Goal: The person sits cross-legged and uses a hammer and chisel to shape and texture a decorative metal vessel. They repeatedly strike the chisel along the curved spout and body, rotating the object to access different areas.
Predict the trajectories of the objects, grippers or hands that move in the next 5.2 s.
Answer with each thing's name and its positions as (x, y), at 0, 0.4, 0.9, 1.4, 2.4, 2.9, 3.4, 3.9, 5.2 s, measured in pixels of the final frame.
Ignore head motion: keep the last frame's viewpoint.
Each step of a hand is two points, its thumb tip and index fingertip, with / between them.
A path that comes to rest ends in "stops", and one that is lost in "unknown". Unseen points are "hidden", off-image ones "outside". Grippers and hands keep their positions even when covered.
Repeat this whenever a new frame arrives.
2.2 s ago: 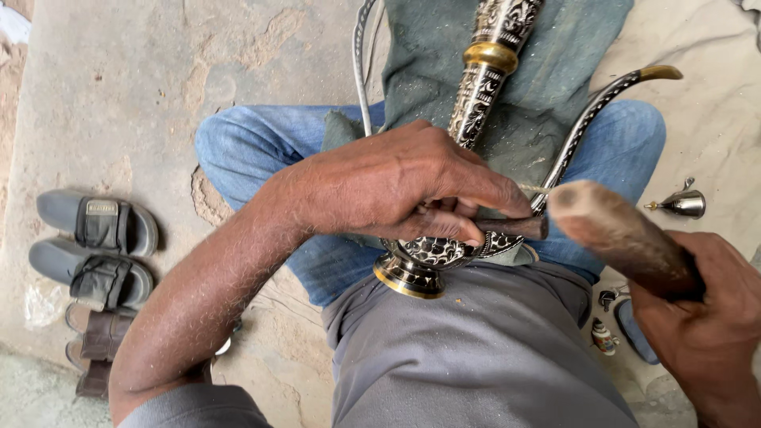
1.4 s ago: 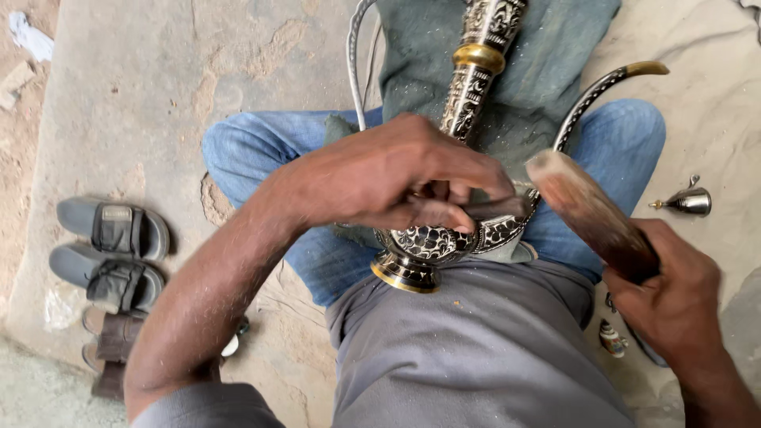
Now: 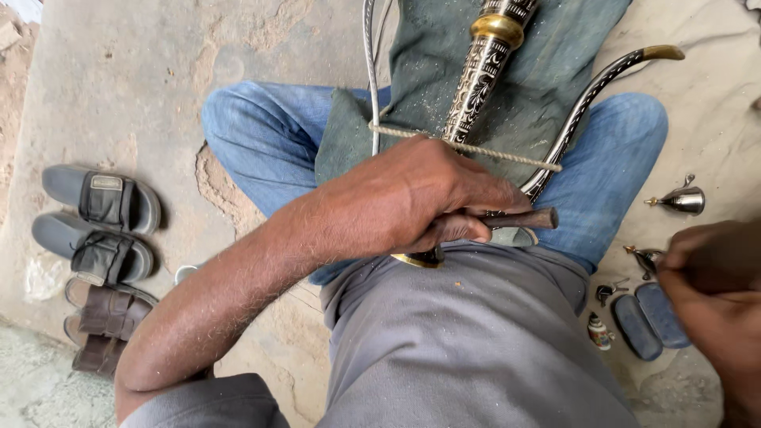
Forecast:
engraved black and silver metal ewer: (458, 131) (458, 131) (458, 131) (458, 131) (471, 122) (473, 113) stops
dark steel chisel: (514, 220) (485, 208) (510, 223) (452, 188) (357, 114) (473, 156) (539, 193) (521, 171) (515, 208)
wooden mallet stick: (719, 259) (715, 246) (725, 268) (685, 219) (592, 230) (556, 234) (672, 296) (668, 271) (719, 322)
left hand: (496, 241)/(537, 204) (470, 236)/(493, 193) (491, 250)/(531, 207) (445, 213)/(461, 168) (371, 126)/(377, 116) (466, 201)/(480, 167) (513, 220)/(556, 174) (497, 208)/(525, 158) (489, 231)/(531, 197)
right hand: (640, 260)/(663, 241) (642, 257)/(672, 254) (646, 253)/(669, 237) (589, 255)/(612, 234) (544, 201)/(545, 177) (543, 264)/(573, 236) (635, 287)/(667, 274) (617, 255)/(637, 250) (679, 312)/(659, 309)

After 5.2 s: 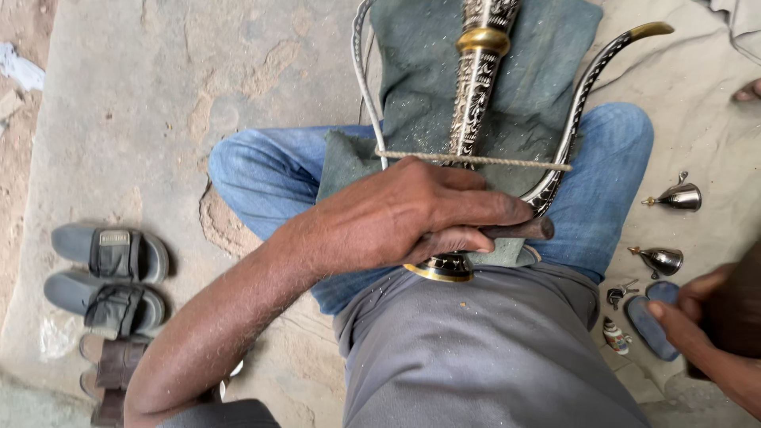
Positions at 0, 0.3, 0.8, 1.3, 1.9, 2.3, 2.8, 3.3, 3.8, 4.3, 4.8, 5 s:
dark steel chisel: (514, 229) (515, 230) (516, 229) (519, 234) (526, 241) (519, 215) (532, 247) (383, 175) (524, 298) hidden hidden hidden
wooden mallet stick: (735, 311) (736, 312) (697, 276) (668, 279) (759, 317) (687, 250) (688, 291) (626, 225) (588, 204) (583, 182) (576, 180) (568, 188)
left hand: (491, 255)/(528, 217) (496, 256)/(534, 216) (499, 256)/(536, 219) (503, 256)/(543, 215) (499, 261)/(542, 229) (498, 251)/(528, 204) (503, 267)/(555, 235) (407, 213)/(407, 170) (522, 307)/(541, 281) (515, 279)/(527, 264) (502, 276)/(512, 259) (514, 282)/(525, 267)
right hand: (693, 304)/(672, 304) (700, 295)/(670, 296) (715, 294)/(680, 297) (679, 307)/(694, 307) (719, 296)/(686, 299) (723, 288)/(707, 297) (671, 314)/(686, 308) (580, 250)/(590, 242) (558, 222)/(558, 214) (547, 219)/(551, 205) (562, 190)/(548, 193) (556, 195)/(545, 202)

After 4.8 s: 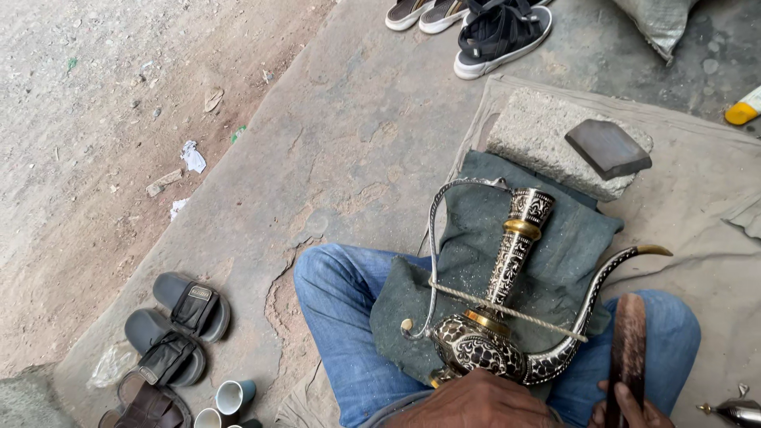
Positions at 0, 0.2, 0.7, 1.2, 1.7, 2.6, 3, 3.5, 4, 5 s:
dark steel chisel: hidden hidden outside (458, 338) (455, 330) (464, 334) (469, 339) (474, 344) (481, 348) (491, 354)
wooden mallet stick: (627, 360) (618, 367) (621, 375) (689, 388) (650, 290) hidden hidden hidden hidden hidden
left hand: outside/(543, 426) outside outside (471, 364)/(458, 325) (475, 353)/(452, 307) (481, 360)/(459, 312) (484, 365)/(465, 322) (485, 371)/(472, 327) (486, 375)/(481, 329) (491, 385)/(497, 336)
right hand: (611, 367)/(596, 367) (604, 371)/(592, 376) (612, 374)/(595, 376) (655, 412)/(660, 384) (699, 379)/(689, 357) unknown

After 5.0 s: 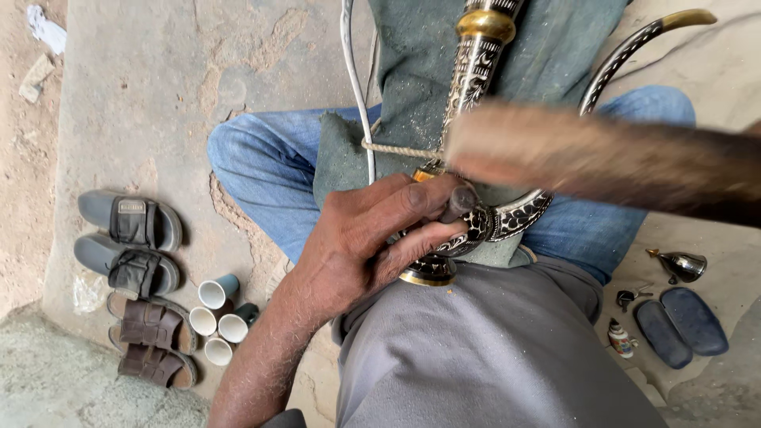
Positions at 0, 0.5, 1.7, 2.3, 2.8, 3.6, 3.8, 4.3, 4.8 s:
dark steel chisel: (454, 208) (434, 198) (403, 165) (404, 164) (406, 165) (411, 174) (405, 167) (412, 166) (382, 171)
wooden mallet stick: hidden hidden (615, 0) (540, 64) (620, 20) (569, 101) outside (575, 65) (612, 26)
left hand: (456, 240)/(459, 187) (447, 225)/(441, 173) (429, 195)/(404, 152) (432, 193)/(405, 150) (430, 194)/(404, 153) (431, 198)/(406, 160) (433, 196)/(410, 167) (439, 194)/(412, 175) (418, 189)/(394, 156)

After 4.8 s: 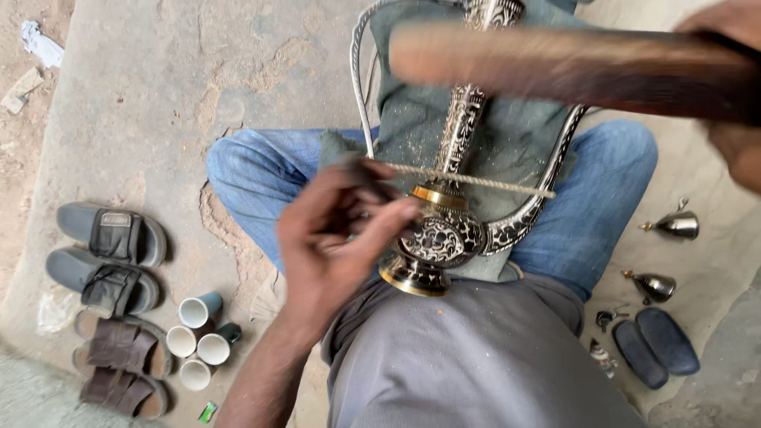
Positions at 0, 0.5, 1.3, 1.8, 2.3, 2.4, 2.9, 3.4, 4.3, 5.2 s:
dark steel chisel: (378, 187) (471, 206) (499, 232) (502, 231) (506, 239) (503, 241) (511, 252) (516, 262) (513, 272) (527, 216)
wooden mallet stick: (583, 69) (703, 190) (662, 271) (701, 281) outside (672, 316) outside outside (670, 375) (654, 358)
left hand: (412, 205)/(390, 173) (464, 243)/(480, 188) (482, 262)/(514, 221) (482, 257)/(524, 209) (485, 265)/(536, 224) (485, 266)/(539, 226) (487, 279)/(538, 239) (488, 282)/(546, 252) (484, 292)/(551, 268) (499, 254)/(546, 207)
right hand: (635, 144)/(644, 94) (649, 294)/(671, 274) (657, 334)/(693, 299) (688, 348)/(686, 326) (722, 329)/(702, 326) (725, 337)/(711, 328) (670, 400)/(685, 368) (689, 384)/(704, 379) (658, 416)/(678, 406) (576, 378)/(612, 347)

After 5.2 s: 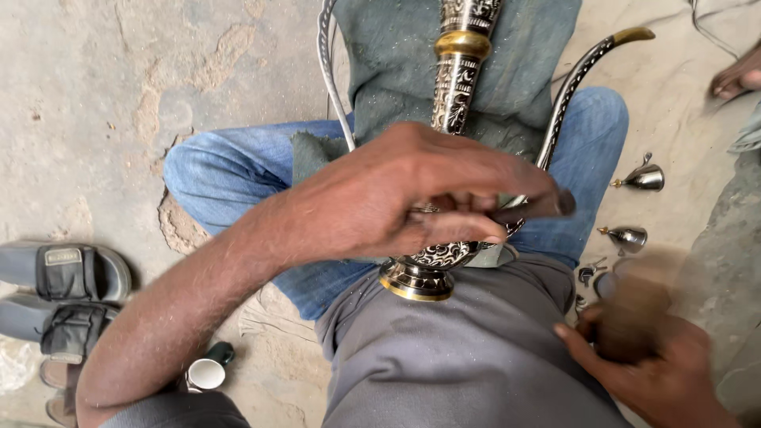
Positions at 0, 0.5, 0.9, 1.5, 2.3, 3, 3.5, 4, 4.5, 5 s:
dark steel chisel: (529, 209) (493, 207) (495, 205) (492, 208) (487, 199) (488, 200) (492, 205) (491, 201) (503, 205) (479, 227)
wooden mallet stick: (636, 309) (676, 273) (681, 219) (593, 195) (609, 175) (621, 181) (616, 186) (674, 230) (627, 197) (601, 208)
left hand: (505, 252)/(547, 197) (485, 239)/(512, 181) (483, 243)/(511, 182) (482, 246)/(505, 184) (481, 237)/(499, 171) (482, 236)/(500, 174) (487, 238)/(504, 177) (483, 238)/(498, 181) (492, 240)/(507, 180) (470, 253)/(493, 207)
right hand: (568, 338)/(598, 304) (616, 277)/(644, 253) (615, 230)/(640, 212) (620, 236)/(633, 213) (619, 222)/(626, 195) (640, 217)/(645, 199) (645, 222)/(652, 212) (655, 207)/(663, 200) (627, 225)/(634, 203) (634, 213)/(651, 184)

